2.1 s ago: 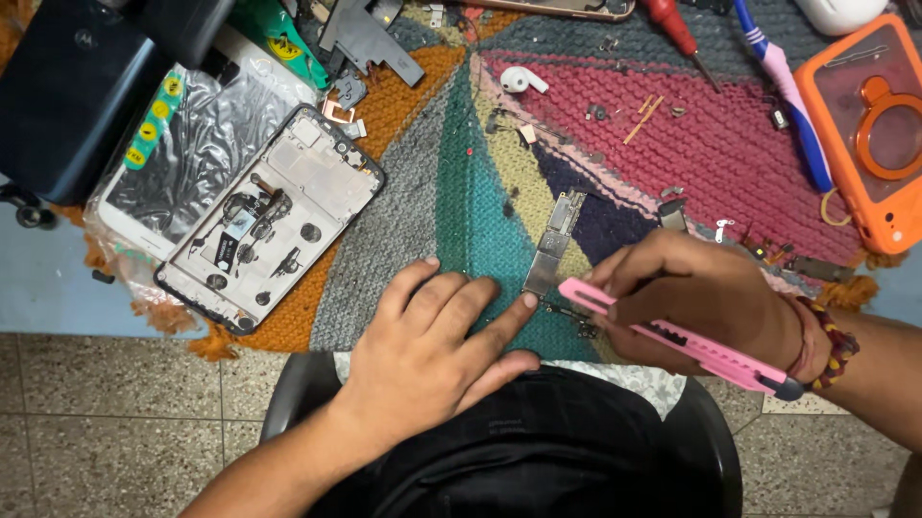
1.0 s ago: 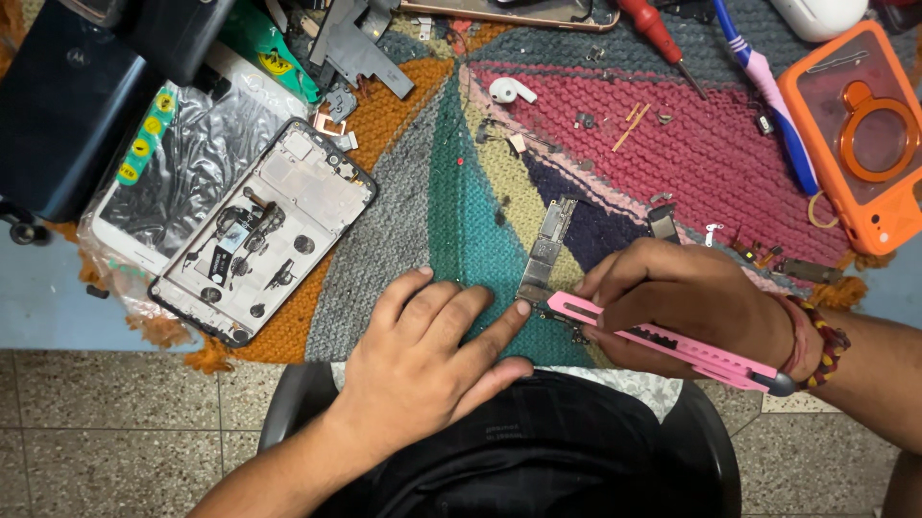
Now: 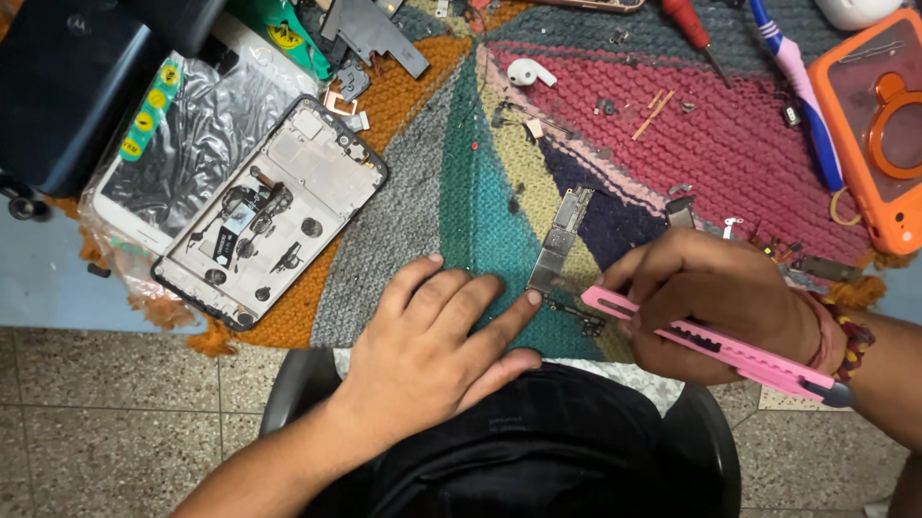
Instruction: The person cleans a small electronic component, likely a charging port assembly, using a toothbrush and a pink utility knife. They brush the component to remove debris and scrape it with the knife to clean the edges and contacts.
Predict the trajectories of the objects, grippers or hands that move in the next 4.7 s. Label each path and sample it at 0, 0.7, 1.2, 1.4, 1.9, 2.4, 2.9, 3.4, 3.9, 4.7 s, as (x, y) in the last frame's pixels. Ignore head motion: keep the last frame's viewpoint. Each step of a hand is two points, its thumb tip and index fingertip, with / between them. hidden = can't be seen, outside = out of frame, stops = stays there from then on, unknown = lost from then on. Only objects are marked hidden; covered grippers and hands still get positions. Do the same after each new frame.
pink utility knife: (713, 345) (715, 346) (712, 352) (711, 348) (716, 347) (709, 341) (713, 331) (710, 331) (702, 330) (697, 329)
right hand: (664, 326)/(645, 322) (636, 330)/(642, 322) (638, 337)/(648, 329) (625, 331)/(649, 326) (626, 329)/(649, 322) (623, 334)/(641, 320) (662, 308)/(657, 300) (640, 322)/(638, 308) (630, 329)/(635, 303) (629, 326)/(628, 311)

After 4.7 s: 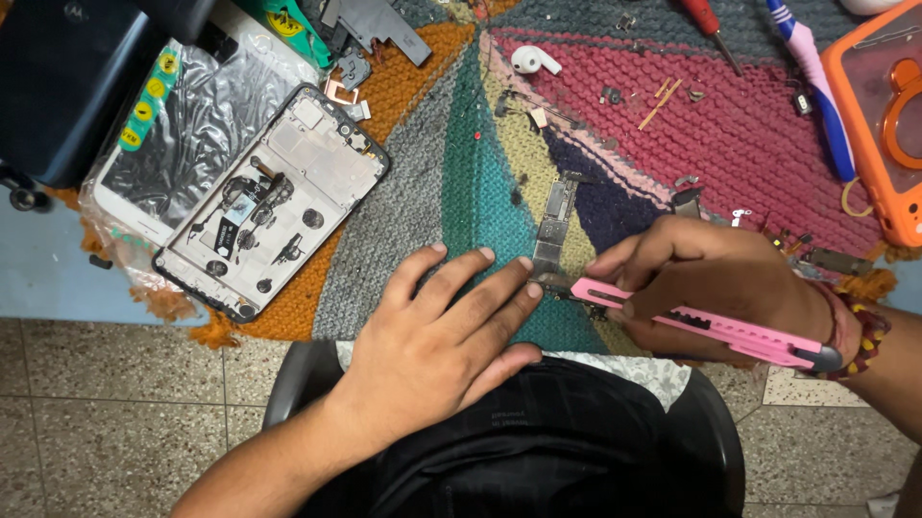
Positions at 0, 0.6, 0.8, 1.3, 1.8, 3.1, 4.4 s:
pink utility knife: (703, 324) (713, 315) (712, 315) (720, 313) (717, 314) (715, 309) (741, 305)
right hand: (634, 321)/(633, 306) (669, 277)/(657, 277) (651, 286)/(646, 281) (650, 312)/(648, 297) (639, 317)/(646, 300) (658, 289)/(645, 278) (645, 311)/(656, 292)

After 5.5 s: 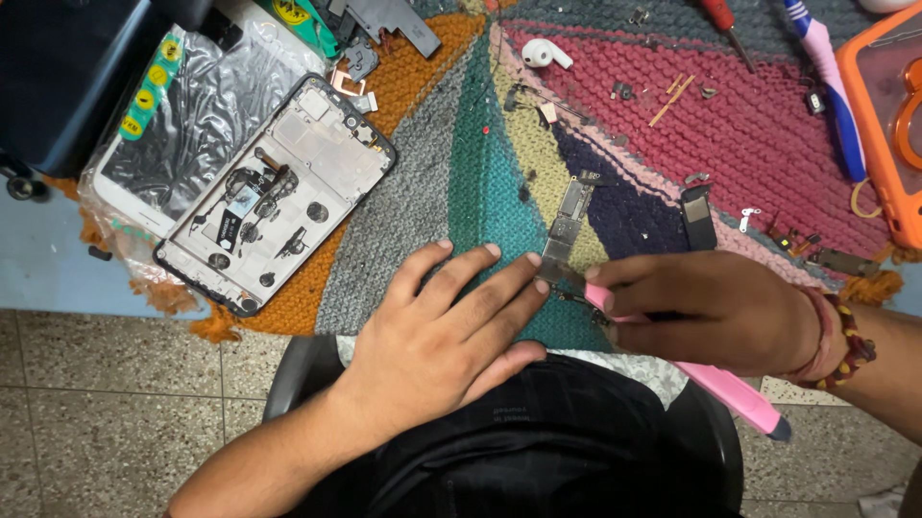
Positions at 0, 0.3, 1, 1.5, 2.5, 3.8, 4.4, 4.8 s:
pink utility knife: (691, 363) (694, 365) (746, 308) (725, 314) (730, 314) (732, 314) (710, 339) (723, 318)
right hand: (637, 344)/(620, 329) (634, 345)/(619, 331) (643, 301)/(657, 282) (620, 308)/(633, 285) (624, 309)/(638, 286) (628, 315)/(634, 286) (642, 321)/(626, 282) (640, 314)/(641, 299)

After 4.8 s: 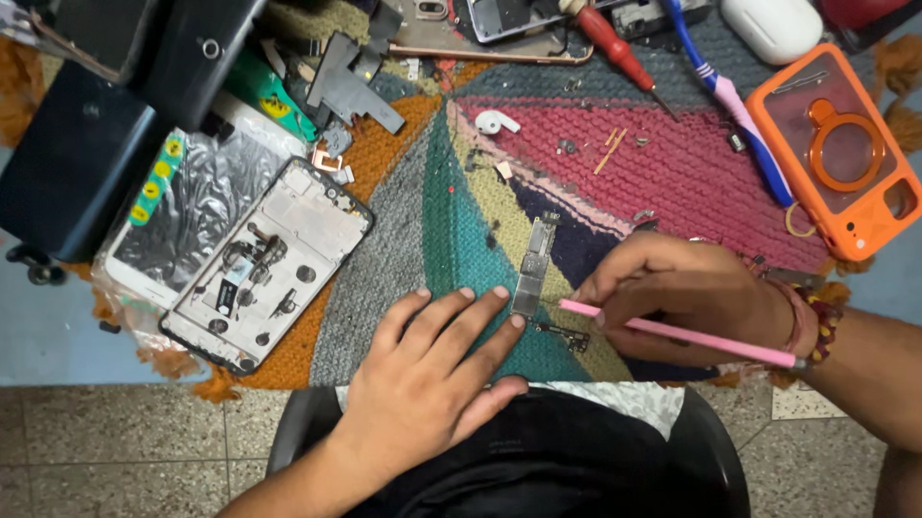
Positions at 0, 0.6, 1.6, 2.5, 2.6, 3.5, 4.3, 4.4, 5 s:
pink utility knife: (677, 332) (669, 334) (671, 332) (666, 323) (667, 317) (673, 316) (665, 338) stops
right hand: (606, 335)/(604, 321) (603, 347)/(614, 337) (601, 340)/(607, 323) (599, 338)/(597, 319) (602, 330)/(601, 310) (598, 328)/(609, 307) (596, 333)/(601, 320) stops

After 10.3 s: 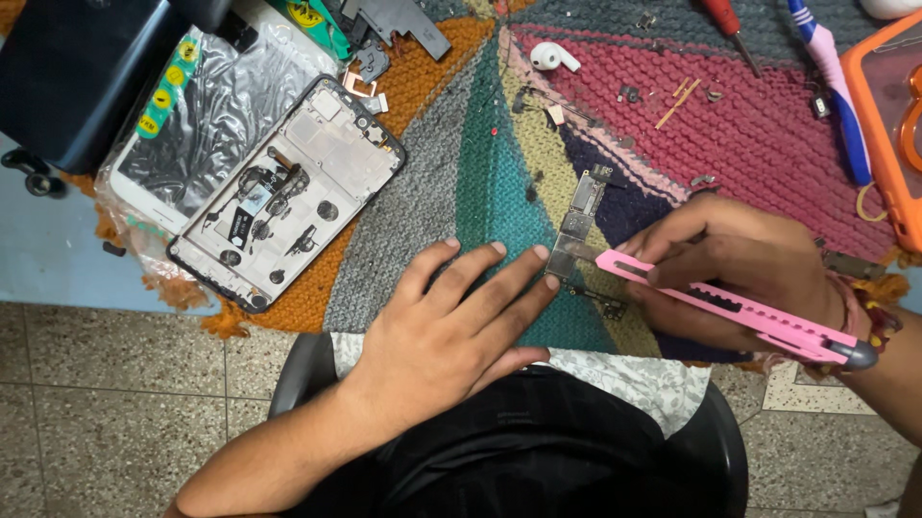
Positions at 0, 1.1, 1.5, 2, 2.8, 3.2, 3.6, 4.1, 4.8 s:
pink utility knife: (732, 307) (777, 300) (738, 290) (731, 294) (727, 295) (743, 297) (766, 295) (755, 301) (749, 301)
right hand: (633, 291)/(654, 278) (676, 293)/(690, 272) (642, 280)/(662, 266) (642, 291)/(652, 274) (635, 286)/(646, 274) (643, 288)/(663, 272) (658, 276)/(684, 267) (657, 290)/(677, 277) (653, 295)/(673, 281)

